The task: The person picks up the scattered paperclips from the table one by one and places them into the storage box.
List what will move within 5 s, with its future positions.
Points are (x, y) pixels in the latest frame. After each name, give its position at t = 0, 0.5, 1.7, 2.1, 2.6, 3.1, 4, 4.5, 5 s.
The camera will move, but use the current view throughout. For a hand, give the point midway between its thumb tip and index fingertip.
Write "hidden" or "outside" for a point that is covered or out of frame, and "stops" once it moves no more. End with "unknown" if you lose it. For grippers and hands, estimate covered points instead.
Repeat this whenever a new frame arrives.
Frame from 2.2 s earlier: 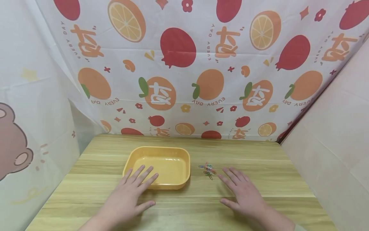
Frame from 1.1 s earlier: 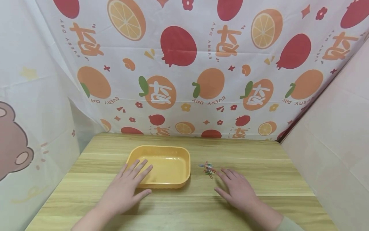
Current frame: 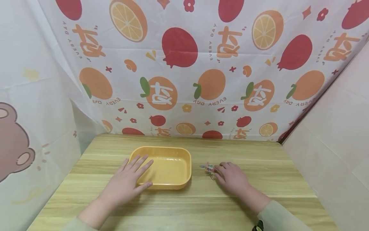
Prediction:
pale green paperclip: hidden hidden hidden (213, 167) (213, 167) (212, 167) (209, 164) (206, 163) (200, 160)
right hand: (205, 172) (203, 170) (203, 171) (204, 170) (205, 171) (204, 170) (200, 167) (197, 164) (191, 161)

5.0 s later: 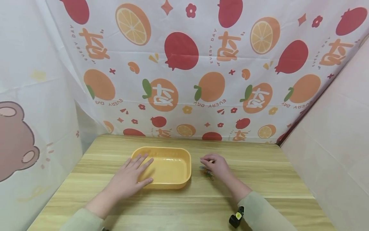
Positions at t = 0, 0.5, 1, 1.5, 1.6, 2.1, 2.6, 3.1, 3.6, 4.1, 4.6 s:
pale green paperclip: (200, 160) (190, 155) (181, 153) (175, 155) (173, 156) (167, 160) (165, 167) (165, 171) stops
right hand: (191, 161) (180, 157) (171, 154) (164, 155) (163, 157) (156, 162) (155, 169) (158, 173) (154, 173) (154, 167) (158, 157)

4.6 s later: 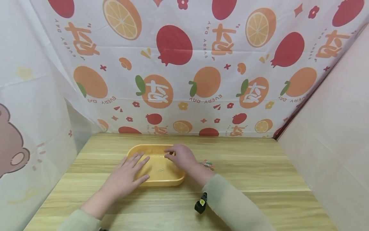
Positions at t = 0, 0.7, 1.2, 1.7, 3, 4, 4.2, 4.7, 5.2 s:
right hand: (154, 155) (174, 153) (187, 157) (200, 164) (202, 170) (203, 171) (203, 172) (203, 170) (204, 167)

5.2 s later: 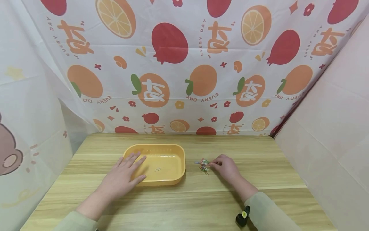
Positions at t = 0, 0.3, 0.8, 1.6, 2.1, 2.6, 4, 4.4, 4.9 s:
red paperclip: (209, 164) (208, 162) (206, 160) (193, 154) (179, 153) (167, 152) (160, 167) stops
right hand: (201, 166) (201, 164) (198, 162) (184, 156) (170, 154) (157, 154) (151, 168) (151, 167) (147, 161)

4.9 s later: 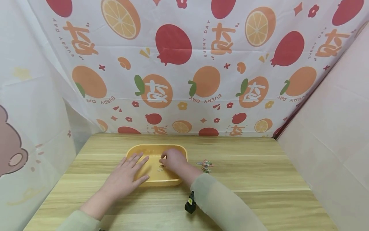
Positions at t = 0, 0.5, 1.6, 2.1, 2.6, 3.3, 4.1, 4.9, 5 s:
right hand: (150, 161) (153, 153) (190, 164) (198, 170) (199, 174) (200, 176) (200, 174) stops

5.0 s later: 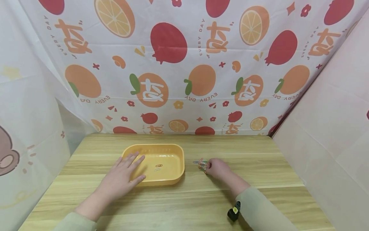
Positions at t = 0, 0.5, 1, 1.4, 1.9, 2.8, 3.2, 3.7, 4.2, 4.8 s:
small colored paperclip: hidden hidden (207, 168) (207, 168) (206, 168) (205, 165) (199, 162) (187, 155) (170, 154) (160, 162)
right hand: (199, 172) (198, 172) (199, 172) (197, 172) (197, 172) (196, 167) (189, 162) (177, 156) (160, 155) (150, 164)

